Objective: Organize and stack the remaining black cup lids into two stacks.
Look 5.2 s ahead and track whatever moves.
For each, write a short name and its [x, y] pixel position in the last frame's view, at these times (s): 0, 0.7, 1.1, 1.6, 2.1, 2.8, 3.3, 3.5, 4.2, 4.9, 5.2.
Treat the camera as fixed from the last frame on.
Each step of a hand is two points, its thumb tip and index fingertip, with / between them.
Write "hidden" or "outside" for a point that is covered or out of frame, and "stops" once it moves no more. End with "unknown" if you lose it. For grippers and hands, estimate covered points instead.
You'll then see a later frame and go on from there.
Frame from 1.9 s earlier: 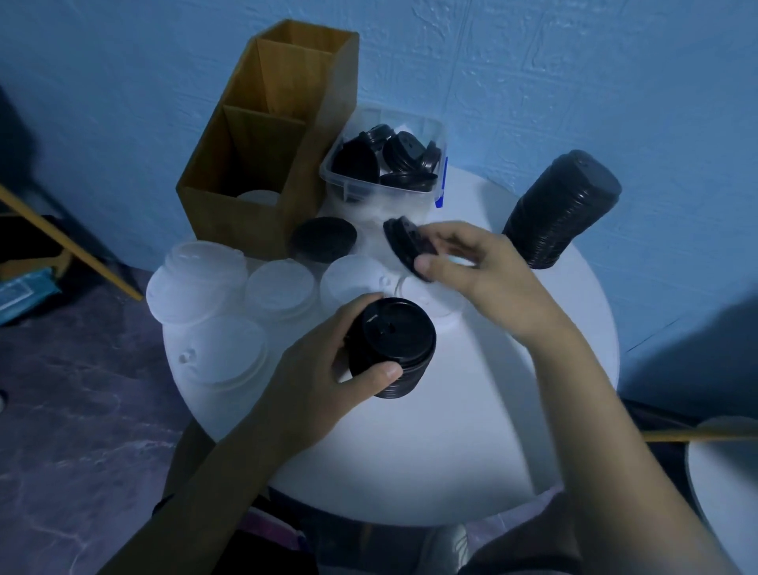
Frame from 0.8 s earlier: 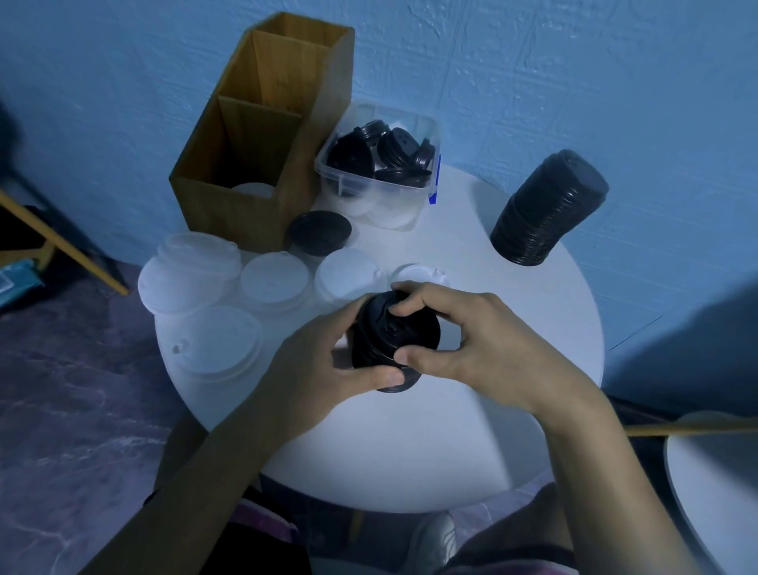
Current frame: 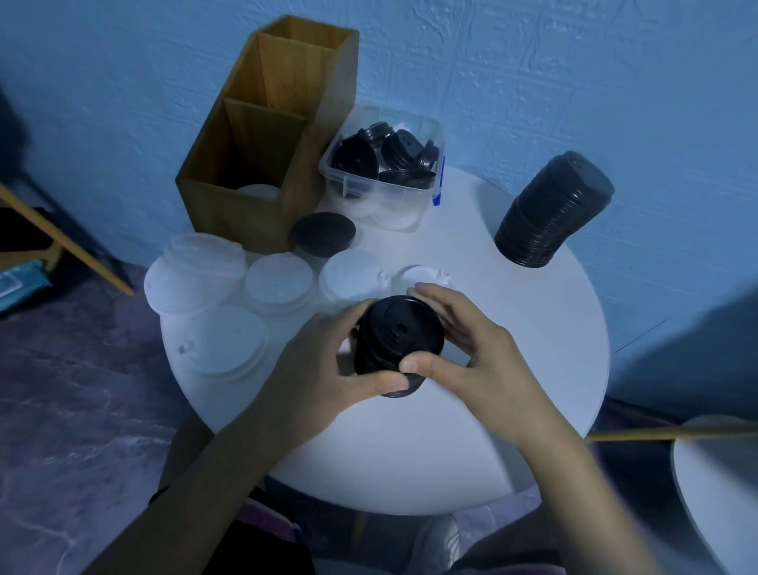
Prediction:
black cup lid: [403, 330] [380, 321] [380, 321] hidden hidden hidden hidden hidden hidden hidden hidden
black cup lid: [322, 234] [321, 230] [353, 215] [456, 320] [446, 327] [431, 334] [428, 336] [429, 336] [420, 322] stops
left hand: [404, 384]/[398, 317] [372, 362]/[368, 297] [373, 361]/[368, 298] [418, 374]/[412, 307] [425, 368]/[418, 300] [428, 381]/[423, 312] [427, 387]/[419, 317] [422, 386]/[419, 314] [366, 325]/[393, 305] [384, 350]/[387, 295] [383, 356]/[387, 303]
right hand: [400, 361]/[410, 299] [373, 237]/[348, 222] [378, 237]/[373, 232] [489, 314]/[472, 289] [446, 353]/[432, 301] [435, 369]/[410, 312] [419, 366]/[411, 307] [417, 367]/[427, 296] [411, 367]/[420, 298] [404, 197]/[405, 176] [423, 210]/[420, 197]

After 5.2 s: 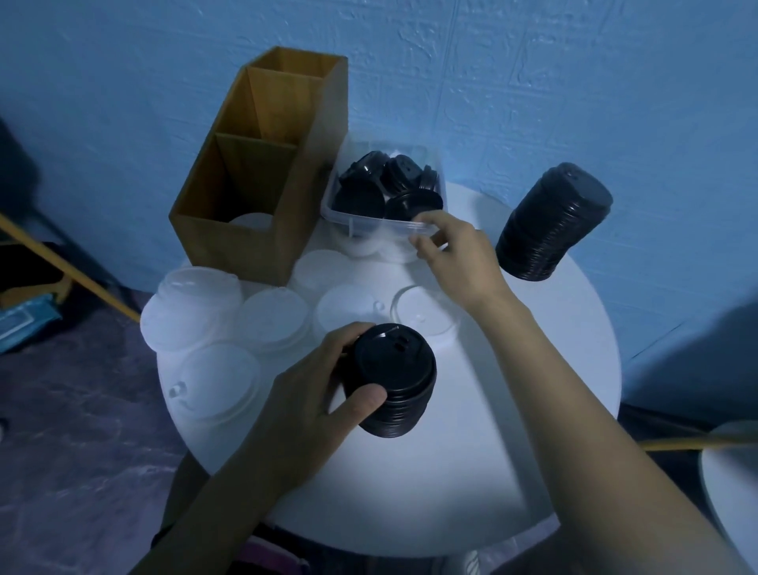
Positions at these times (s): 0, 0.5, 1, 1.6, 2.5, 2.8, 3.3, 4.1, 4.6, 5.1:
black cup lid: [413, 206] [413, 206] [424, 213] [439, 288] [405, 372] [401, 368] [404, 369] [398, 360] [396, 353] [396, 353]
left hand: [378, 390]/[380, 334] [383, 408]/[379, 341] [383, 407]/[381, 341] [386, 406]/[388, 336] [397, 423]/[404, 358] [402, 428]/[404, 358] [392, 428]/[379, 314] [383, 399]/[381, 330] [384, 405]/[379, 328] [383, 406]/[378, 326]
right hand: [417, 232]/[414, 218] [442, 239]/[431, 238] [436, 212]/[441, 201] [463, 262]/[470, 253] [404, 403]/[410, 369] [400, 397]/[403, 342] [399, 403]/[420, 339] [416, 399]/[412, 340] [416, 214]/[410, 224] [396, 205]/[400, 213]

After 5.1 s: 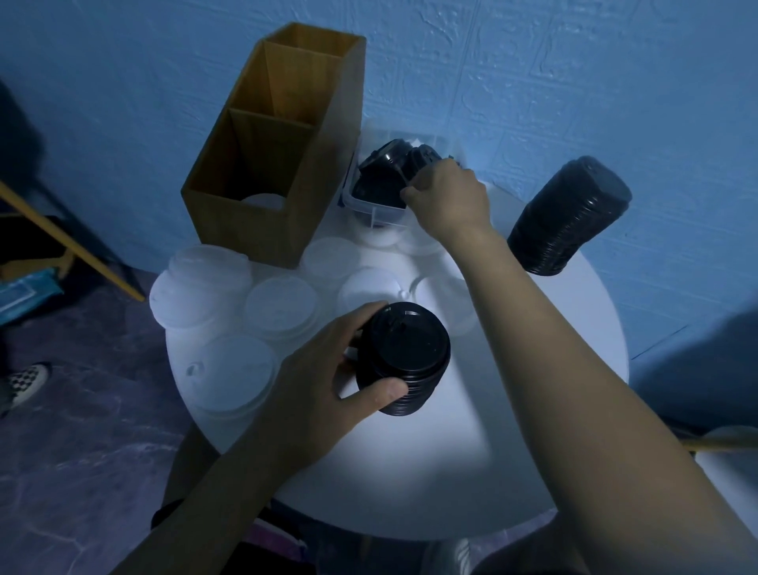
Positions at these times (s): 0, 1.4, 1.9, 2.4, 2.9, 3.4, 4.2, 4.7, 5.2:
black cup lid: [380, 187] [415, 334] [413, 339] [410, 339] [414, 342] [416, 341] [408, 332] stops
left hand: [395, 391]/[392, 311] [400, 384]/[398, 312] [403, 401]/[403, 321] [403, 398]/[403, 323] [407, 405]/[403, 323] [393, 373]/[396, 308] [391, 367]/[387, 295] [391, 370]/[395, 297] [393, 375]/[400, 299]
right hand: [411, 191]/[414, 199] [408, 369]/[417, 346] [413, 378]/[396, 316] [410, 378]/[393, 317] [407, 383]/[413, 311] [418, 384]/[431, 313] [440, 267]/[431, 272] [408, 187]/[430, 162] [425, 172]/[416, 162]

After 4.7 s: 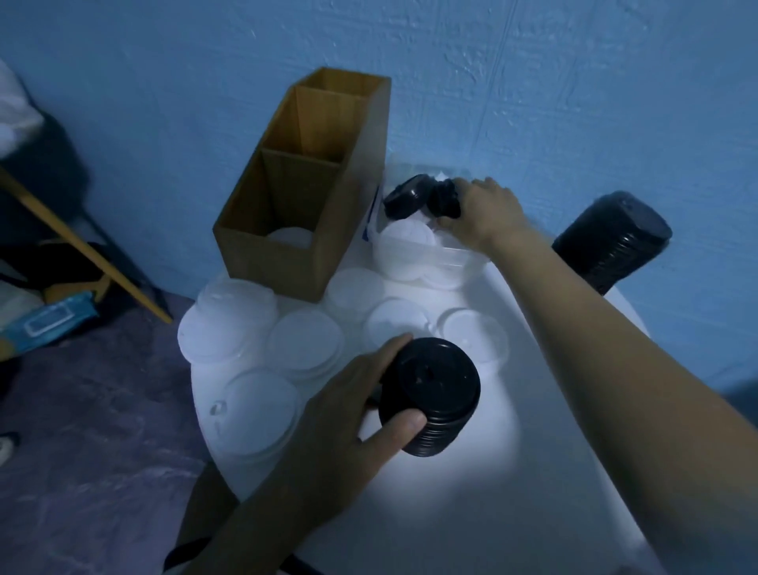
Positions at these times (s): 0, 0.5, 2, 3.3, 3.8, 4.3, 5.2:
black cup lid: [444, 198] [433, 201] [469, 377] [452, 378] [454, 375] [450, 374] [447, 368]
left hand: [417, 421]/[422, 344] [419, 425]/[427, 345] [440, 424]/[428, 341] [447, 434]/[443, 355] [446, 436]/[424, 328] [415, 390]/[423, 342] [429, 405]/[420, 336]
right hand: [432, 221]/[454, 196] [450, 208]/[441, 197] [466, 401]/[466, 347] [445, 413]/[430, 346] [445, 419]/[453, 338] [467, 421]/[464, 348] [453, 225]/[447, 211]

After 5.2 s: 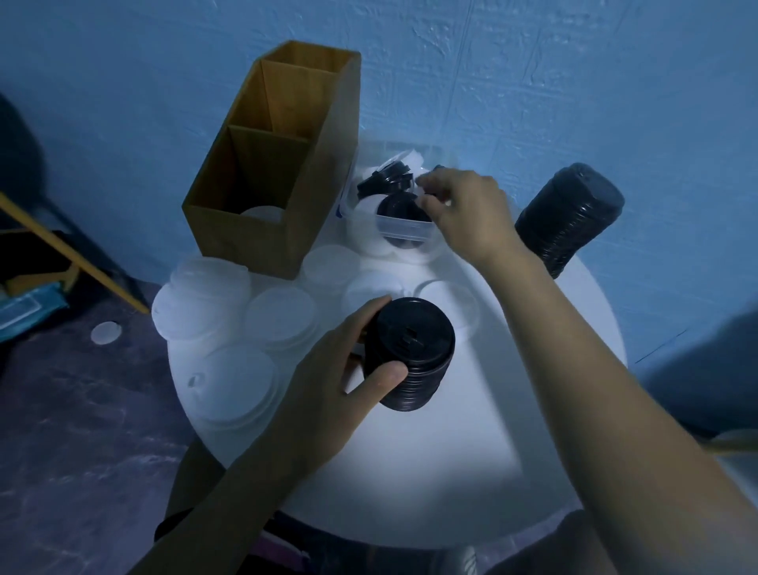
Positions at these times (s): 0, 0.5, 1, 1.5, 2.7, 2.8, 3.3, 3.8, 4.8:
black cup lid: [404, 218] [401, 200] [395, 201] [449, 266] [427, 224] [428, 224] [441, 232] [447, 238] [448, 264]
left hand: [399, 364]/[391, 303] [396, 367]/[389, 302] [398, 366]/[393, 302] [395, 366]/[389, 306] [395, 235]/[415, 240] [396, 229]/[416, 236] [406, 238]/[424, 232] [413, 235]/[419, 240] [414, 269]/[423, 280]
right hand: [422, 198]/[417, 185] [410, 197]/[414, 180] [412, 196]/[425, 188] [477, 262]/[477, 266] [396, 260]/[421, 173] [400, 253]/[423, 181] [429, 239]/[442, 201] [441, 249]/[444, 207] [446, 285]/[452, 236]

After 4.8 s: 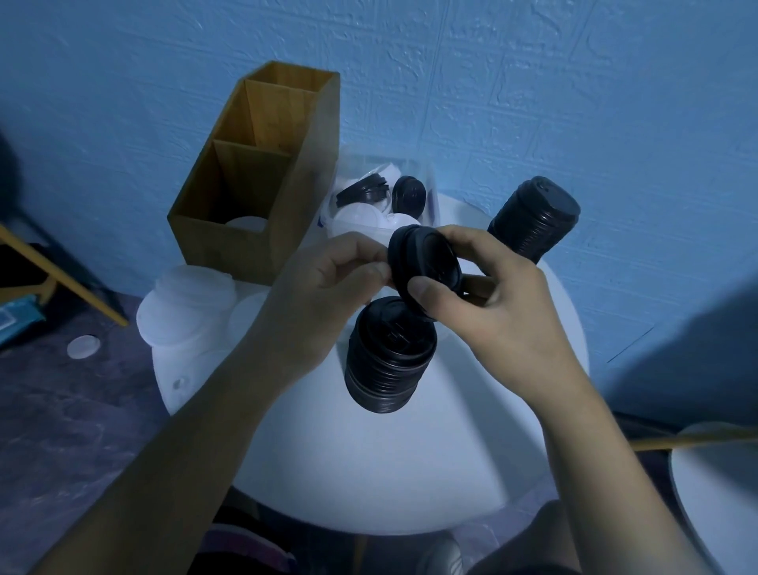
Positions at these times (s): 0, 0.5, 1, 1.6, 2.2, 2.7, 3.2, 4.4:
black cup lid: [415, 266] [392, 241] [365, 276] [368, 280] [368, 280] [368, 280] [368, 280] [399, 328]
black cup lid: [434, 268] [443, 255] [417, 314] [403, 328] [394, 334] [396, 334] [398, 339] hidden
left hand: [387, 272]/[395, 281] [363, 246]/[375, 254] [347, 284]/[338, 291] [390, 371]/[388, 308] [359, 331]/[377, 315] [350, 328]/[380, 307] [383, 349]/[386, 311] [388, 375]/[383, 310]
right hand: [414, 285]/[420, 241] [433, 264]/[433, 231] [408, 340]/[412, 270] [395, 360]/[390, 288] [388, 372]/[380, 297] [395, 373]/[403, 307] [404, 374]/[405, 313] [402, 357]/[392, 316]

